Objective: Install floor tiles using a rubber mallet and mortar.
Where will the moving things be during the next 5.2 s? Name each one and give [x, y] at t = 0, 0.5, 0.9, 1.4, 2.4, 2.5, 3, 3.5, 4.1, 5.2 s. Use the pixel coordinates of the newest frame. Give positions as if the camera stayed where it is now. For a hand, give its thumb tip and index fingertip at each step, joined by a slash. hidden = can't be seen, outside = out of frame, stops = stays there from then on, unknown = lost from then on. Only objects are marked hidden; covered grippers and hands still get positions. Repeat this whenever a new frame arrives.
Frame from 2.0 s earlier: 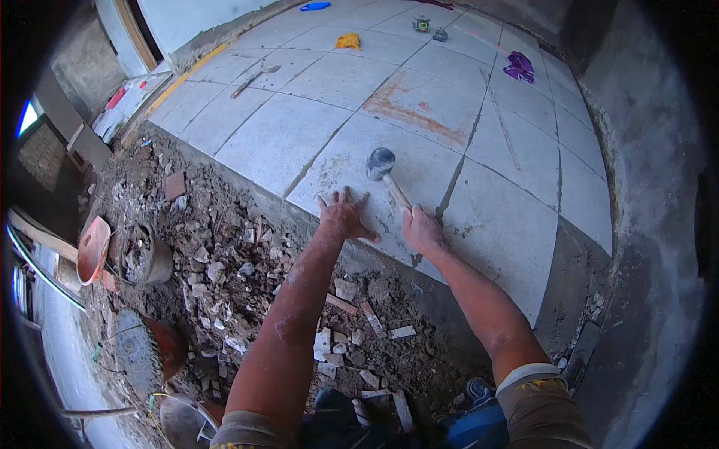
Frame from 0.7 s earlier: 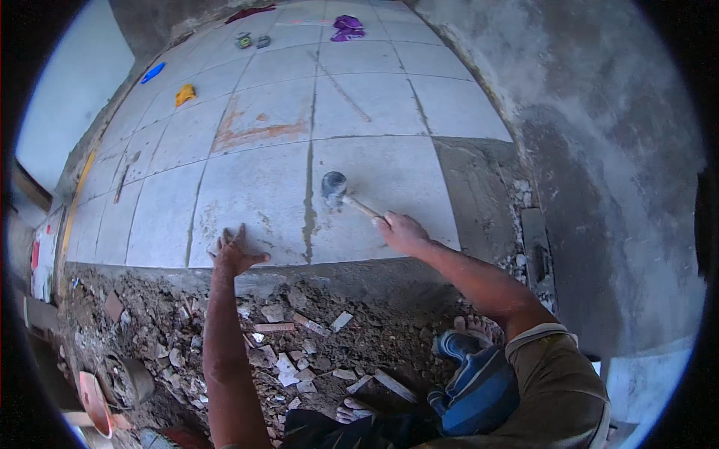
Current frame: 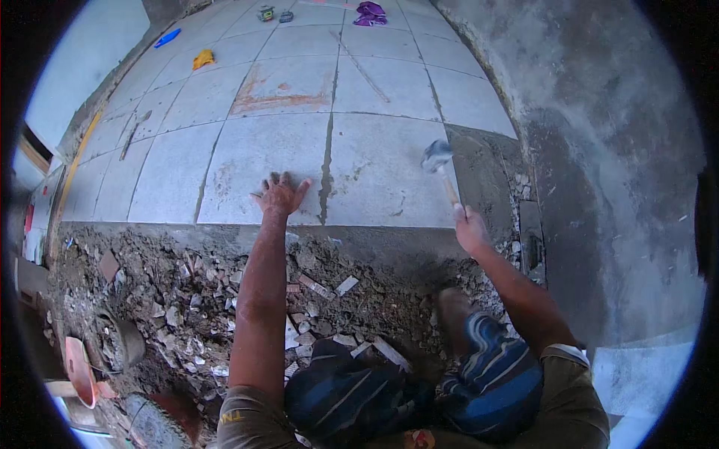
rubber mallet with wooden handle: [442, 169] [429, 89] [420, 72] [408, 84] [401, 78] [401, 82] [408, 69] [421, 70] [424, 79] [491, 88]
left hand: [311, 182]/[284, 174] [376, 142]/[348, 122] [388, 129]/[359, 111] [389, 129]/[363, 112] unknown
right hand: [455, 208]/[458, 215] [431, 128]/[426, 137] [423, 109]/[426, 114] [417, 114]/[421, 120] [411, 100]/[417, 107] [411, 99]/[417, 105] [415, 104]/[420, 109] [422, 105]/[428, 110] [429, 115]/[433, 121] [493, 126]/[494, 135]

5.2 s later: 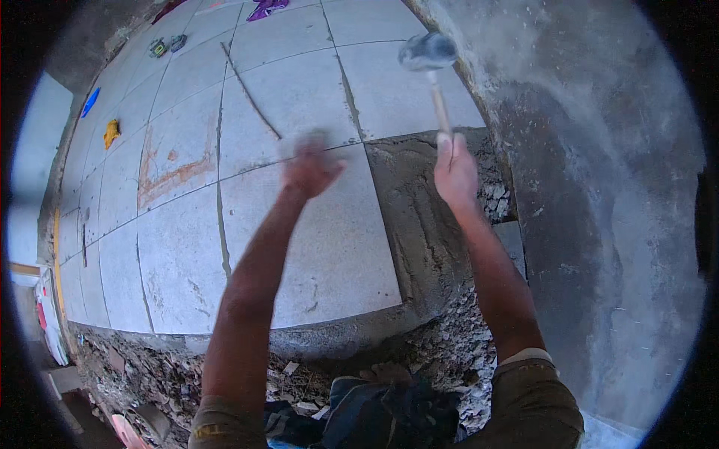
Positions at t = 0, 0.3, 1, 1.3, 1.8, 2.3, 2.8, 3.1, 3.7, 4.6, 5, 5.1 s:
rubber mallet with wooden handle: [431, 74] [445, 94] [477, 97] [483, 92] [484, 81] [464, 98] [483, 89] [470, 53] [455, 54] [329, 95] [258, 81] [209, 88]
right hand: [440, 140]/[447, 148] [449, 147]/[457, 155] [472, 141]/[478, 149] [481, 133]/[486, 140] [479, 124]/[484, 134] [476, 124]/[482, 130] [480, 124]/[487, 133] [470, 97]/[474, 104] [457, 93]/[465, 100] [356, 137]/[365, 138] [293, 132]/[305, 133] [250, 141]/[263, 141]

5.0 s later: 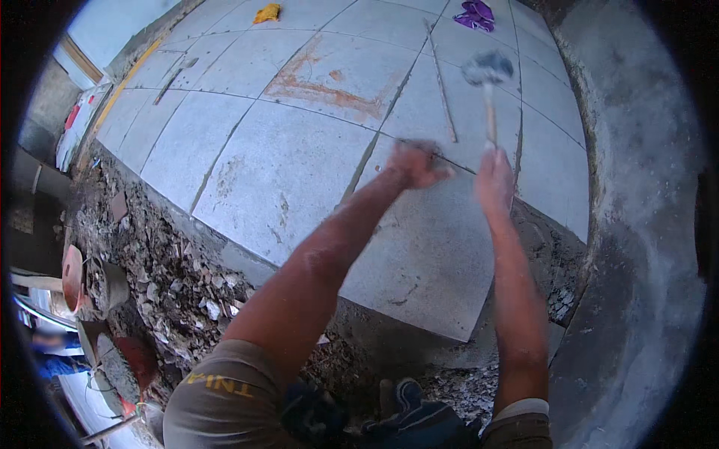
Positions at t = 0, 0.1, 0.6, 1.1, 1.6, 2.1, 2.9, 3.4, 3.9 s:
rubber mallet with wooden handle: [488, 86] [456, 56] [389, 101] [384, 76] [391, 75] [392, 82] [346, 114] [327, 122] [486, 170]
left hand: [448, 174]/[425, 140] [405, 152]/[379, 121] [388, 148]/[365, 116] [386, 149]/[365, 116] [369, 145]/[349, 112] [347, 138]/[330, 108] [313, 133]/[296, 112] unknown
right hand: [489, 150]/[491, 157] [461, 129]/[463, 137] [401, 136]/[411, 144] [396, 120]/[407, 127] [393, 129]/[403, 134] [393, 150]/[401, 157] [364, 166]/[375, 169] [343, 172]/[356, 177] [476, 241]/[478, 249]

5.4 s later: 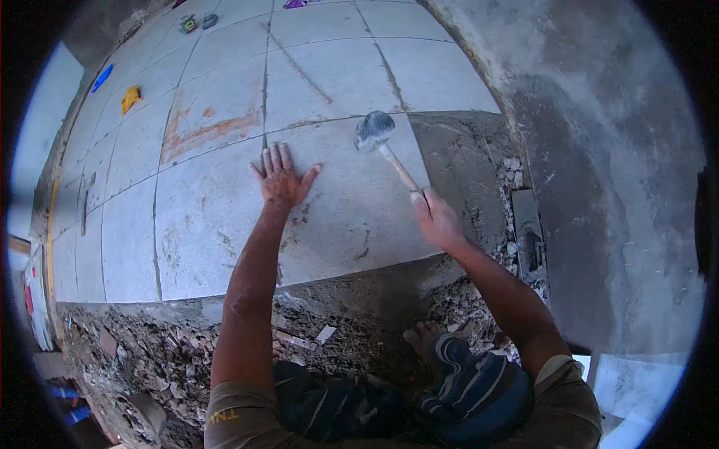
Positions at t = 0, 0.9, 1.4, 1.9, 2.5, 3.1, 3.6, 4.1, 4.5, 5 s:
rubber mallet with wooden handle: [383, 147] [381, 133] [494, 67] [484, 81] [504, 81] [458, 81] [467, 80] [480, 91] [508, 71] [494, 64]
right hand: [414, 196]/[421, 198] [414, 182]/[420, 186] [489, 113]/[490, 123] [487, 116]/[490, 125] [494, 115]/[498, 122] [469, 112]/[473, 121] [473, 118]/[478, 128] [487, 126]/[492, 133] [501, 110]/[504, 117] [490, 108]/[494, 114]

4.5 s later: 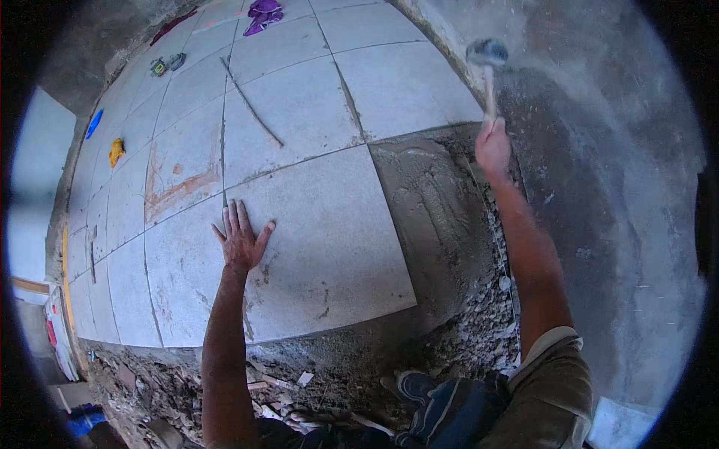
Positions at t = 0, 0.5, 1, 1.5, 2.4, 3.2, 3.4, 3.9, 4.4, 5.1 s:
rubber mallet with wooden handle: [489, 70] [470, 63] [421, 80] [318, 132] [326, 124] [324, 130] [345, 158] [308, 199] [280, 202] [311, 214]
right hand: [485, 120]/[491, 126] [470, 120]/[477, 126] [445, 127]/[455, 133] [358, 171]/[372, 172] [359, 159]/[373, 160] [355, 170]/[370, 172] [377, 216]/[390, 215] [350, 242]/[365, 239] [324, 244]/[342, 239] [345, 270]/[358, 267]

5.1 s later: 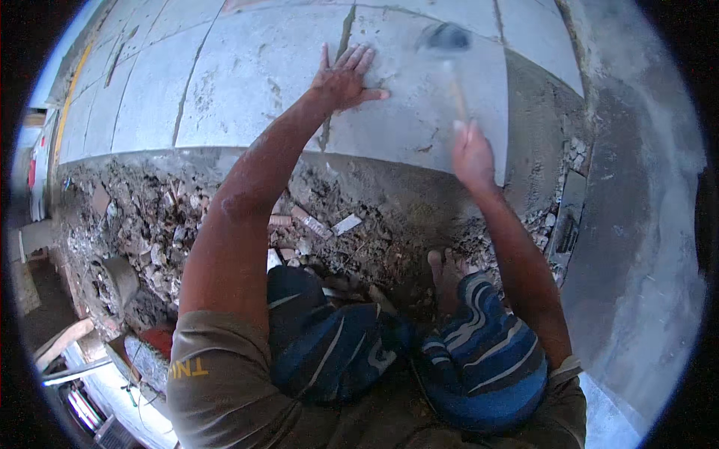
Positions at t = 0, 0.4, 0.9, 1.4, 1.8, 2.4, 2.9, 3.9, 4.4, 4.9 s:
rubber mallet with wooden handle: [449, 62] [429, 79] [492, 81] [444, 104] [482, 111] [443, 119] [462, 107] [480, 54] [483, 57] [312, 108]
left hand: [384, 98]/[367, 49] [380, 100]/[363, 53] [386, 113]/[377, 60] [386, 136]/[390, 72] [392, 137]/[398, 72] unknown
right hand: [455, 123]/[462, 128] [451, 144]/[461, 150] [481, 150]/[486, 149] [459, 160]/[464, 159] [479, 170]/[482, 164] [468, 172]/[474, 173] [471, 163]/[479, 167] [483, 113]/[490, 118] [482, 119]/[487, 123] [364, 149]/[376, 145]

